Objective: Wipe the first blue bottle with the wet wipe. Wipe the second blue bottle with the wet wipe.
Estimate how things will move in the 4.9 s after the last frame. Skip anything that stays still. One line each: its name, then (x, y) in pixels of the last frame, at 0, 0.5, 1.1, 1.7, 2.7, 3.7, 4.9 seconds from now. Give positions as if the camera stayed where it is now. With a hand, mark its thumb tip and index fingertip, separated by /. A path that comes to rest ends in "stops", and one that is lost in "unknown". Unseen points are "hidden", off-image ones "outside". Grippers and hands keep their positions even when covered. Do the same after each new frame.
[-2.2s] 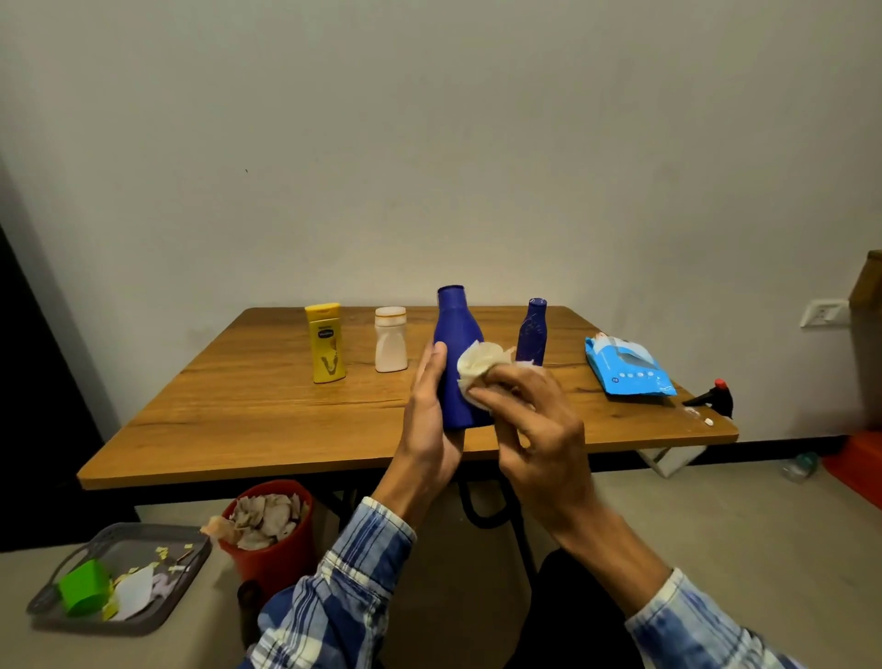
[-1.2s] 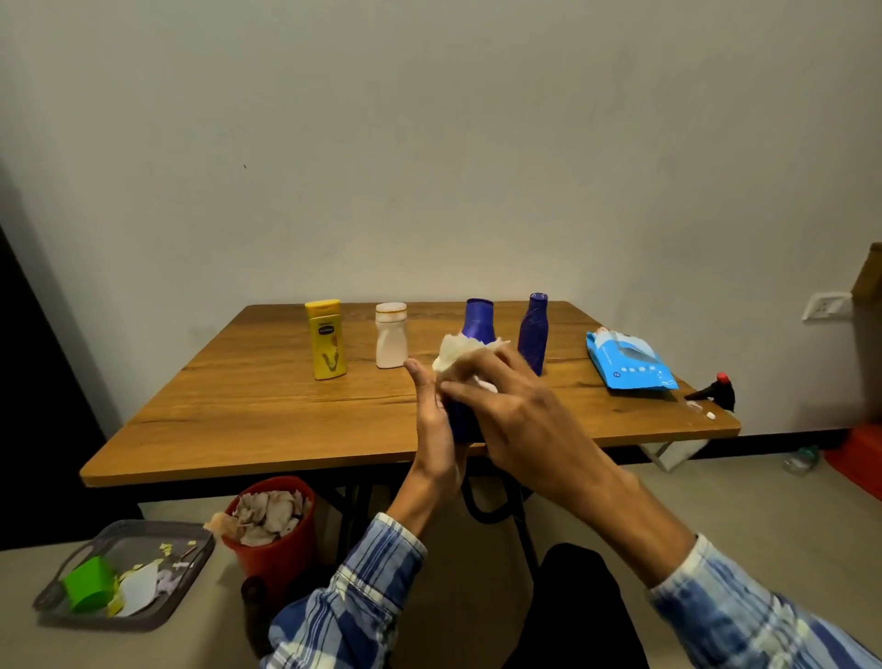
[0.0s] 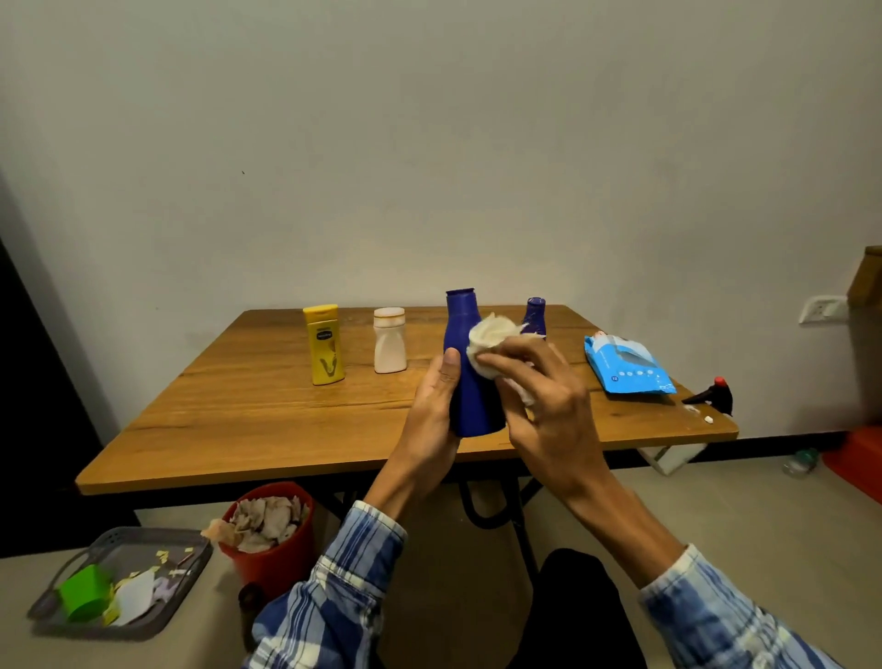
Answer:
blue bottle: (470, 364) (466, 344) (476, 347) (496, 341) (480, 313) stops
blue bottle: (533, 321) (533, 321) (533, 321) (533, 321) (533, 321) (533, 321) (568, 273)
white wet wipe: (495, 339) (486, 375) (504, 377) (509, 324) (521, 334) (537, 343) (586, 329)
left hand: (454, 352)/(480, 341) (435, 328)/(467, 330) (462, 329)/(499, 336) (480, 340)/(485, 312) (468, 333)/(468, 317) (469, 343)/(453, 304) (552, 347)/(538, 326)
right hand: (502, 384)/(486, 346) (494, 423)/(481, 390) (502, 407)/(500, 390) (514, 358)/(506, 332) (523, 356)/(515, 342) (539, 366)/(533, 349) (583, 348)/(581, 332)

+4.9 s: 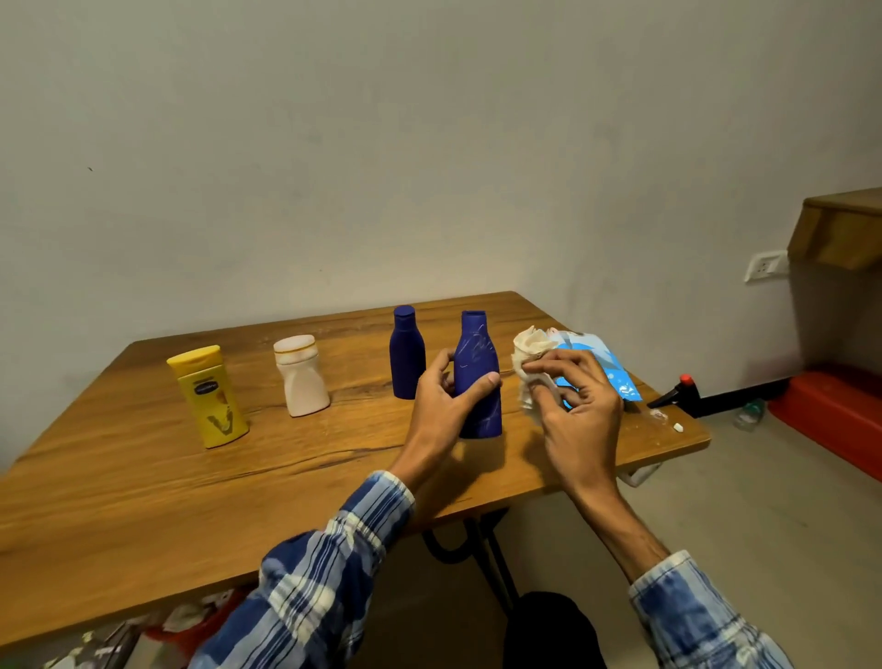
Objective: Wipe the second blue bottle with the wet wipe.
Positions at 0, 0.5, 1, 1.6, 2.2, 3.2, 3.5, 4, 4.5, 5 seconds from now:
blue bottle: (477, 377) (430, 438) (408, 491) (392, 481) (399, 463) (406, 468) (404, 462) (362, 439) (363, 435) (359, 433)
white wet wipe: (533, 355) (428, 407) (428, 365) (403, 437) (376, 427) (439, 373) (390, 409) (367, 502) (394, 474) (390, 491)
left hand: (495, 377)/(476, 351) (412, 428)/(449, 403) (398, 478)/(423, 408) (429, 492)/(403, 415) (435, 495)/(410, 434) (353, 450)/(435, 432) (332, 451)/(411, 416) (342, 438)/(414, 435) (340, 428)/(409, 416) (333, 421)/(408, 411)
right hand: (532, 378)/(528, 360) (459, 471)/(416, 424) (460, 422)/(427, 366) (438, 500)/(403, 461) (403, 510)/(373, 462) (469, 420)/(437, 384) (417, 466)/(390, 429) (377, 568)/(355, 527) (421, 518)/(401, 485) (405, 529)/(401, 497)

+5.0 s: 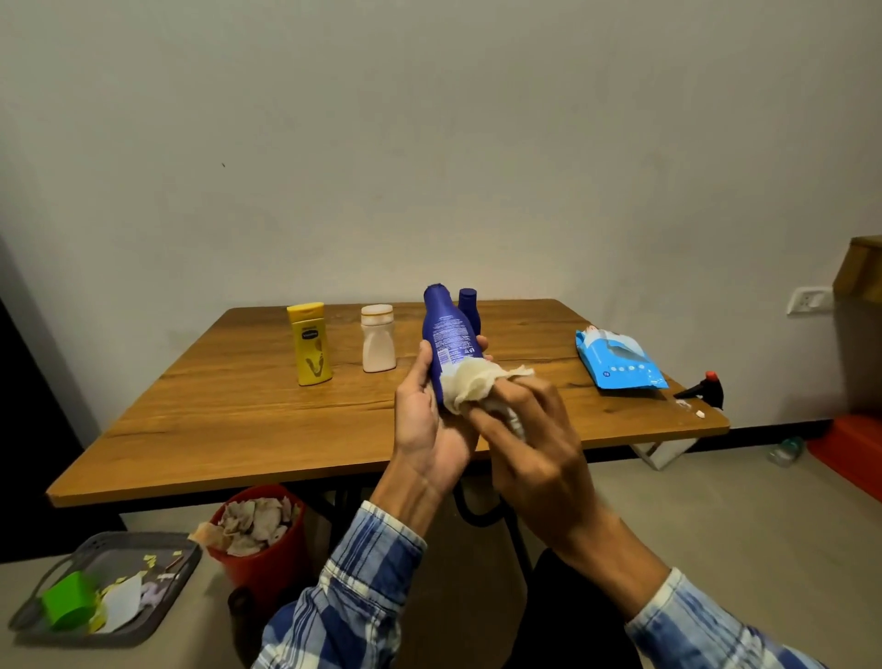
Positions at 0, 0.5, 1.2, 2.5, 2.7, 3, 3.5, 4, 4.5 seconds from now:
blue bottle: (451, 348) (443, 355) (460, 357) (466, 386) (477, 383) (476, 378) (478, 378) (473, 388) (470, 375)
white wet wipe: (474, 382) (490, 382) (471, 398) (541, 311) (485, 329) (496, 325) (490, 327) (489, 334) (478, 359)
left hand: (433, 338)/(482, 343) (423, 350)/(463, 347) (446, 354)/(463, 347) (465, 413)/(463, 350) (481, 405)/(471, 347) (472, 405)/(466, 342) (478, 404)/(470, 343) (493, 394)/(464, 344) (514, 415)/(471, 347)
right hand: (484, 406)/(480, 389) (504, 404)/(493, 388) (492, 426)/(473, 404) (576, 333)/(549, 316) (521, 365)/(494, 334) (528, 368)/(501, 335) (521, 366)/(494, 334) (515, 372)/(500, 335) (502, 402)/(479, 372)

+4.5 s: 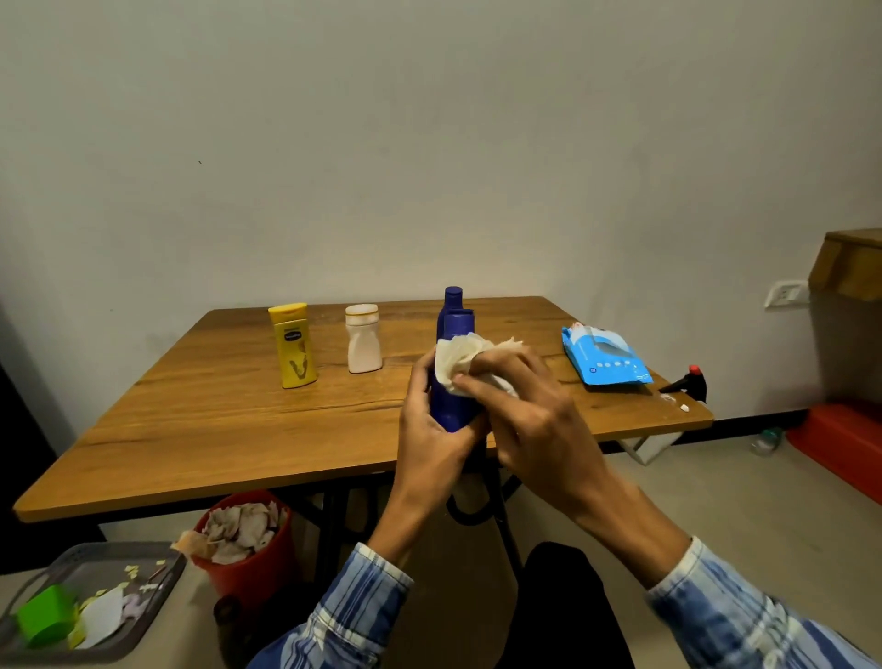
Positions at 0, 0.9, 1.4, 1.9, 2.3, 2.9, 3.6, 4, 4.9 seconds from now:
blue bottle: (456, 375) (462, 378) (453, 368) (437, 360) (434, 348) (436, 364) (468, 375) (460, 365) (465, 356)
white wet wipe: (464, 359) (446, 356) (439, 369) (471, 380) (456, 378) (510, 360) (467, 304) (445, 354) (475, 327)
left hand: (501, 414)/(457, 346) (451, 390)/(469, 368) (398, 365)/(462, 361) (421, 359)/(450, 348) (425, 343)/(447, 343) (421, 355)/(436, 341) (469, 377)/(455, 328) (475, 393)/(464, 352) (426, 341)/(464, 330)
right hand: (490, 402)/(466, 371) (460, 412)/(441, 375) (451, 421)/(436, 387) (497, 412)/(474, 386) (469, 408)/(458, 387) (521, 398)/(508, 371) (481, 355)/(467, 325) (463, 405)/(445, 373) (485, 349)/(471, 323)

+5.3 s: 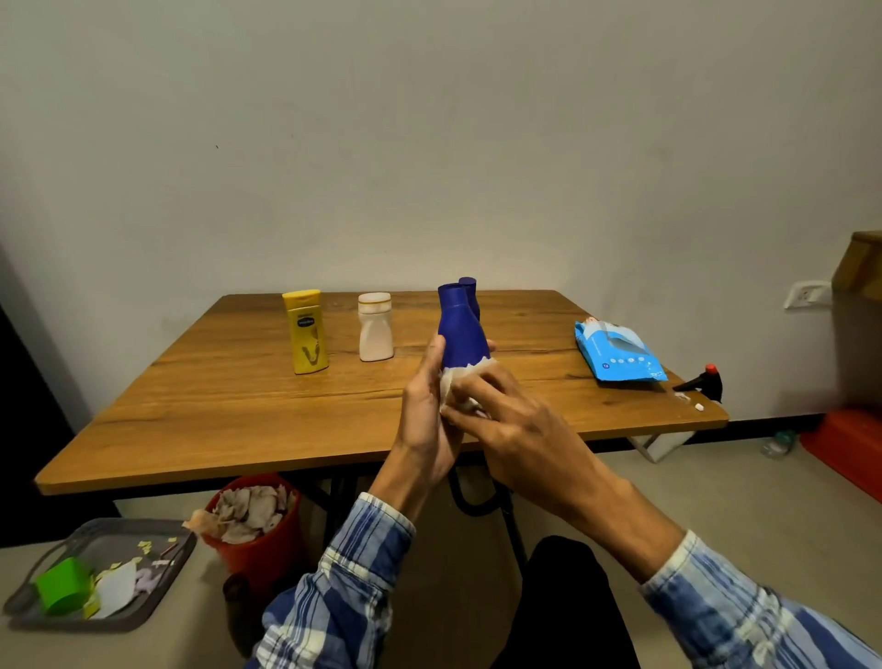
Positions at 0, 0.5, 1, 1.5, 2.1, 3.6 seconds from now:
blue bottle: (463, 348) (461, 341) (486, 334) (514, 320) (521, 325) (525, 320)
white wet wipe: (460, 382) (494, 376) (551, 352) (563, 323) (565, 328) (568, 372)
left hand: (441, 338)/(478, 342) (453, 332)/(460, 317) (492, 340)/(489, 311) (514, 325)/(506, 300) (520, 333)/(515, 316) (535, 364)/(492, 321)
right hand: (469, 433)/(447, 405) (509, 413)/(492, 388) (561, 373)/(546, 354) (571, 339)/(562, 325) (571, 346)/(564, 328) (575, 387)/(566, 369)

